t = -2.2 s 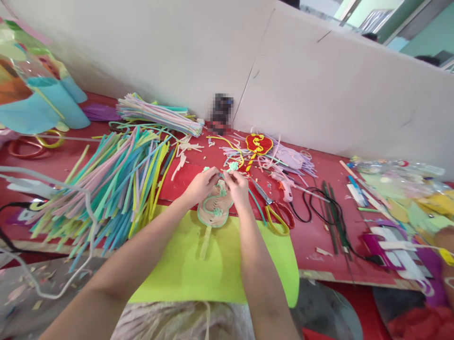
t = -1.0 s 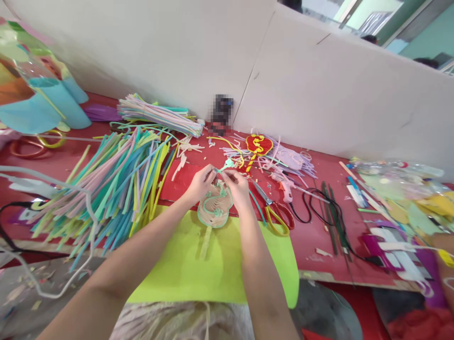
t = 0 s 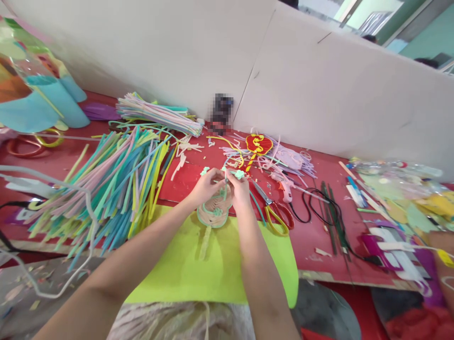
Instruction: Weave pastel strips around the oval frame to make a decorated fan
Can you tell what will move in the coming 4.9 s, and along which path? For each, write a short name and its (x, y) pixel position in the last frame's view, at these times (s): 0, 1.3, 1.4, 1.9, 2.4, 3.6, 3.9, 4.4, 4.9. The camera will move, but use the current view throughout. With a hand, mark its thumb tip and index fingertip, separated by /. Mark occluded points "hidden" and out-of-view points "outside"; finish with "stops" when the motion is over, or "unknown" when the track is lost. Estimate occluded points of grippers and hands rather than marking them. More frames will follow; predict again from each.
mint green pipe cleaner with twisted leaf shape: (228, 173) (226, 172) (223, 172) (223, 168) (217, 172) (216, 179) stops
left hand: (226, 181)/(224, 179) (218, 178)/(219, 178) (216, 177)/(218, 176) (211, 166)/(204, 154) (214, 169)/(215, 172) (212, 172)/(212, 170) (212, 173)/(215, 172) (220, 175)/(217, 169) (218, 174)/(221, 171)
right hand: (228, 173)/(227, 170) (229, 172)/(228, 172) (229, 173)/(227, 173) (236, 170)/(233, 169) (225, 172)/(223, 173) (221, 178)/(216, 175) (221, 178)/(218, 174) (221, 177)/(218, 177) (223, 174)/(222, 176)

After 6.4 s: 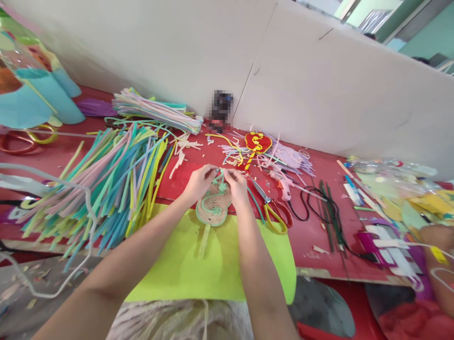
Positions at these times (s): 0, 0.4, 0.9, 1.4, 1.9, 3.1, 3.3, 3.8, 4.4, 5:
left hand: (216, 172)/(219, 172) (217, 177)/(218, 179) (217, 177)/(216, 180) (216, 175)/(214, 180) (217, 176)/(213, 181) (217, 179)/(217, 181) (215, 175)/(212, 176) (209, 168)/(207, 168) (212, 167)/(213, 168) (217, 173)/(215, 167)

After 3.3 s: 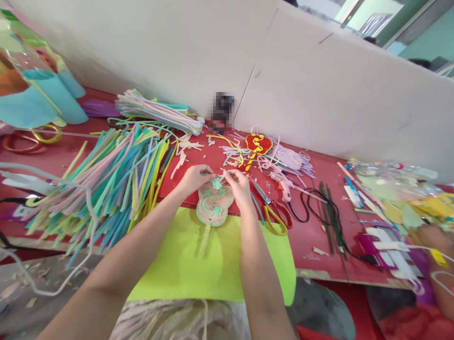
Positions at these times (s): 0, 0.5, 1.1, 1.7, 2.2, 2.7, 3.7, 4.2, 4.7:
left hand: (216, 176)/(213, 177) (210, 169)/(208, 169) (213, 168)/(214, 169) (218, 173)/(216, 168) (219, 176)/(221, 167) (217, 177)/(222, 169) (219, 178)/(225, 170) (220, 177)/(223, 168) (213, 171)/(217, 162)

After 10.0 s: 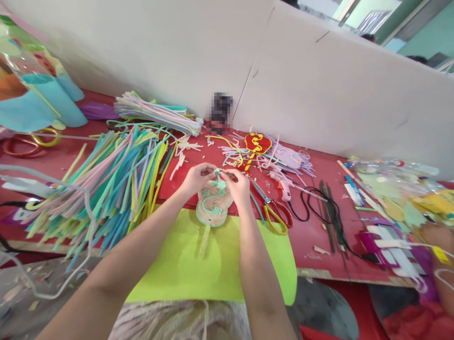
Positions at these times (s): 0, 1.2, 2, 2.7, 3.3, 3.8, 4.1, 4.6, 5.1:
left hand: (217, 174)/(216, 170) (214, 170)/(212, 167) (217, 173)/(216, 172) (219, 177)/(220, 177) (220, 180)/(222, 179) (221, 181)/(222, 182) stops
right hand: (224, 174)/(224, 173) (223, 174)/(222, 173) (223, 175)/(219, 175) (225, 172)/(226, 178) (225, 173)/(228, 180) stops

